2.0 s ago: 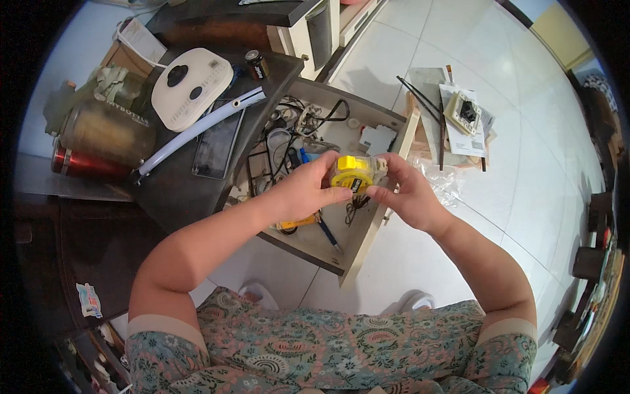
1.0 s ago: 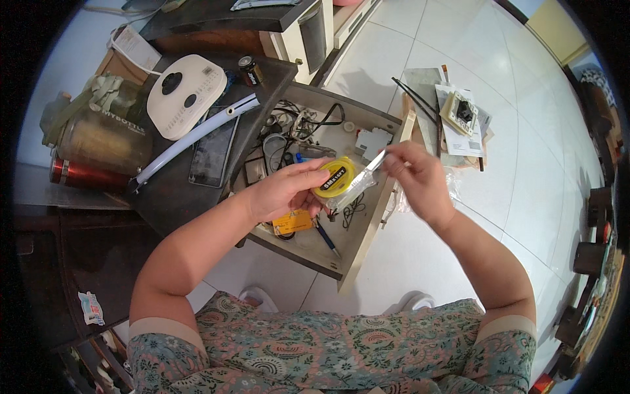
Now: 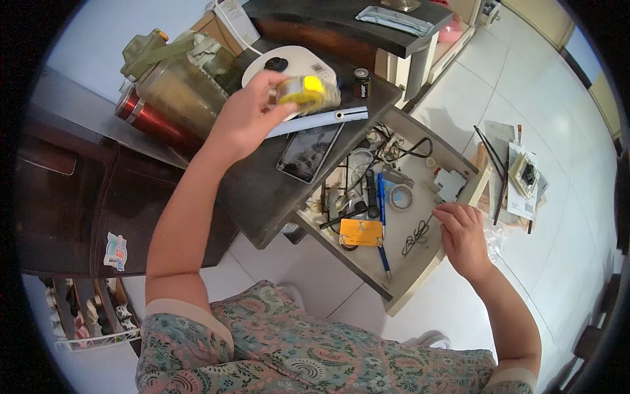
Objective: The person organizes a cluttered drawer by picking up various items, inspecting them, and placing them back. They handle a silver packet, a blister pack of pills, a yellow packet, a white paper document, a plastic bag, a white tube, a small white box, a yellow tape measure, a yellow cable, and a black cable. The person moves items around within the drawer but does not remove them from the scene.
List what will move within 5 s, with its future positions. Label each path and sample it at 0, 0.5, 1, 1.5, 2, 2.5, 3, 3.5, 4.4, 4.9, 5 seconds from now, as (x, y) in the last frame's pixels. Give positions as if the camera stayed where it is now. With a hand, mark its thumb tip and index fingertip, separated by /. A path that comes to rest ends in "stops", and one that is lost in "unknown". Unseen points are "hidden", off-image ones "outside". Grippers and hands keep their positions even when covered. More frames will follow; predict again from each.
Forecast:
yellow tape measure: (305, 92) (249, 179) (257, 179) stops
clear round plastic lid: hidden hidden hidden hidden (391, 250) (405, 244) (412, 262) (412, 261) (411, 254) stops
yellow cord with metal piece: hidden hidden hidden hidden hidden hidden hidden hidden (392, 202) (426, 164) (419, 167)
left hand: (288, 107)/(283, 83) (235, 196)/(236, 176) (302, 220)/(306, 208) (363, 251)/(379, 248) (380, 253)/(401, 240) (398, 233)/(409, 247) (390, 284)/(394, 273) (317, 217)/(320, 212) (403, 191)/(398, 203) (363, 77)/(385, 84) (343, 81)/(364, 84)
right hand: (447, 229)/(439, 212) (446, 235)/(437, 221) (437, 246)/(437, 239) (437, 245)/(438, 241) (438, 244)/(436, 238) (415, 264)/(415, 226) (416, 278)/(415, 245) (416, 278)/(417, 245) (402, 258)/(411, 208) (452, 225)/(441, 234) (459, 222)/(450, 229)

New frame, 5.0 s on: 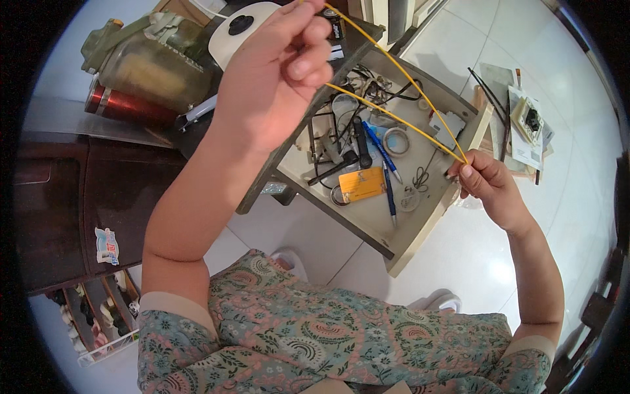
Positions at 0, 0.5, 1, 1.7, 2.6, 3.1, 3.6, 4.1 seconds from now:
yellow cord with metal piece: (408, 103) (398, 81) (420, 135) (413, 167) (231, 87) (257, 86) (247, 95) (247, 95)
left hand: (294, 6)/(320, 5) (265, 21)/(278, 17) (329, 75)/(336, 73) (420, 193)/(438, 141) (227, 62)/(223, 54) (258, 100)/(260, 89) (340, 155)/(326, 120) (336, 157)/(333, 142)
right hand: (463, 165)/(452, 174) (498, 162)/(493, 161) (505, 177)/(484, 154) (434, 184)/(416, 159) (432, 162)/(422, 155) (405, 219)/(404, 210) (402, 223)/(407, 218) (401, 221)/(408, 218)

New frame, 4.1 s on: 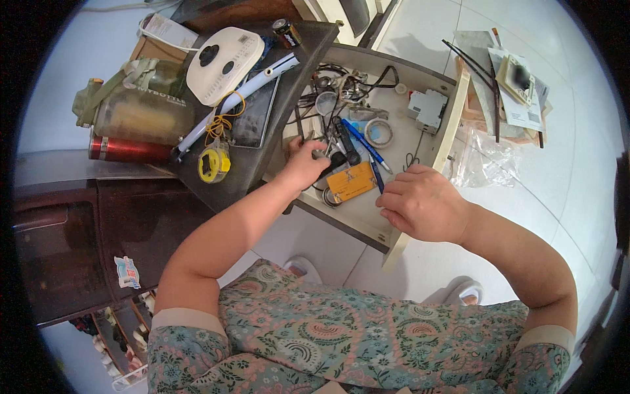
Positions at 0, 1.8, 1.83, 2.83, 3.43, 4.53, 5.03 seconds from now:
tangled black cable bundle: (333, 108) (369, 107) (374, 106) (397, 123) stops
left hand: (326, 160)/(322, 146) (390, 155)/(389, 120) (392, 161)/(395, 126) (342, 146)/(336, 126) (324, 75)/(306, 67) (330, 106)/(336, 87) (340, 102)/(344, 97)
right hand: (390, 213)/(397, 209) (393, 220)/(400, 215) (393, 221)/(399, 215) (393, 207)/(400, 190) (442, 118)/(453, 79) unknown

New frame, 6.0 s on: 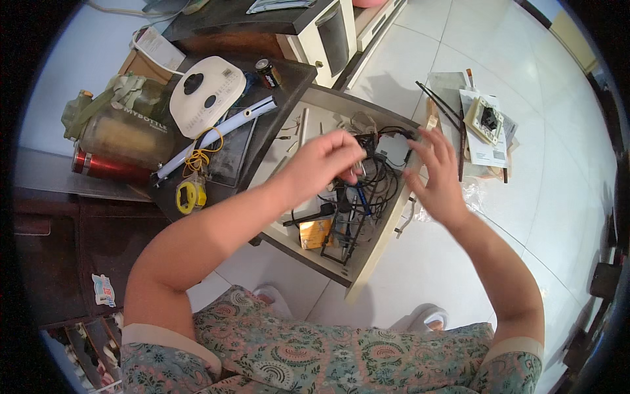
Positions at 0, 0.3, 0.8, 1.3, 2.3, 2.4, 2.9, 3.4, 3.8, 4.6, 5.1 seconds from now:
tangled black cable bundle: (369, 187) (369, 187) (369, 187) (369, 187) (369, 187) (369, 187) (361, 178) (313, 156) (291, 141) (285, 146) (330, 175)
small key ring with tag: (358, 165) (361, 192) (359, 187) (362, 194) (357, 201) (366, 214) hidden hidden hidden hidden hidden
left hand: (351, 148)/(352, 158) (345, 185)/(353, 183) (346, 191)/(347, 191) (348, 200)/(349, 193) (346, 204)/(351, 190) (343, 194)/(348, 170) (357, 173)/(352, 144) (313, 111)/(316, 108) (272, 71)/(291, 70) (200, 59)/(229, 51) (294, 62)/(313, 66)
right hand: (405, 173)/(408, 146) (364, 210)/(364, 198) (369, 185)/(361, 191) (380, 191)/(367, 184) (370, 212)/(369, 205) (378, 218)/(378, 211) (370, 229)/(369, 226) (371, 227)/(365, 214) (363, 197)/(376, 134) (378, 84)/(352, 103) (324, 150)/(328, 110)

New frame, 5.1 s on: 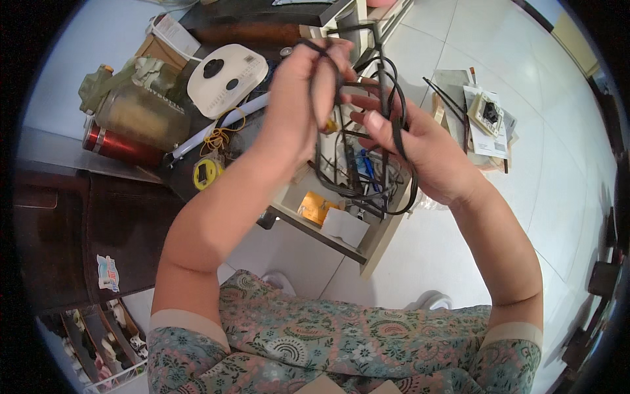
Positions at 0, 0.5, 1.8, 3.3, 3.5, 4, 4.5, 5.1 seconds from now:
tangled black cable bundle: (369, 138) (374, 144) (458, 173) (413, 156) (413, 152) (551, 161) (481, 221) (454, 217)
left hand: (337, 47)/(351, 53) (391, 69)/(392, 73) (408, 188)/(410, 170) (416, 55)/(429, 79) (435, 58)/(433, 77) (383, 157)/(384, 152) (365, 208)/(369, 199) (347, 213)/(354, 200)
right hand: (367, 115)/(360, 91) (357, 142)/(358, 106) (502, 175)/(469, 174) (424, 162)/(406, 130) (429, 143)/(417, 137) (549, 136)/(528, 117) (485, 207)/(480, 202) (461, 209)/(463, 198)

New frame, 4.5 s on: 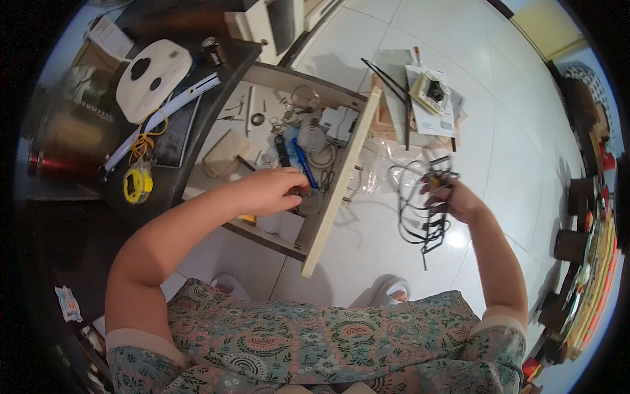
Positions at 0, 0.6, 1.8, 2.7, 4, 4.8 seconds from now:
tangled black cable bundle: (428, 202) (399, 198) stops
white printed card: (281, 225) (281, 225) (320, 189) (328, 180) (328, 168) (335, 170)
left hand: (298, 201)/(302, 191) (281, 208)/(288, 194) (302, 188)/(304, 196) (308, 171)/(308, 165) (302, 169)/(310, 161) (308, 168)/(315, 169)
right hand: (431, 187)/(426, 182) (407, 189)/(408, 178) (336, 184)/(331, 182) (342, 174)/(337, 164) (359, 173)/(355, 158) (362, 178)/(359, 159)

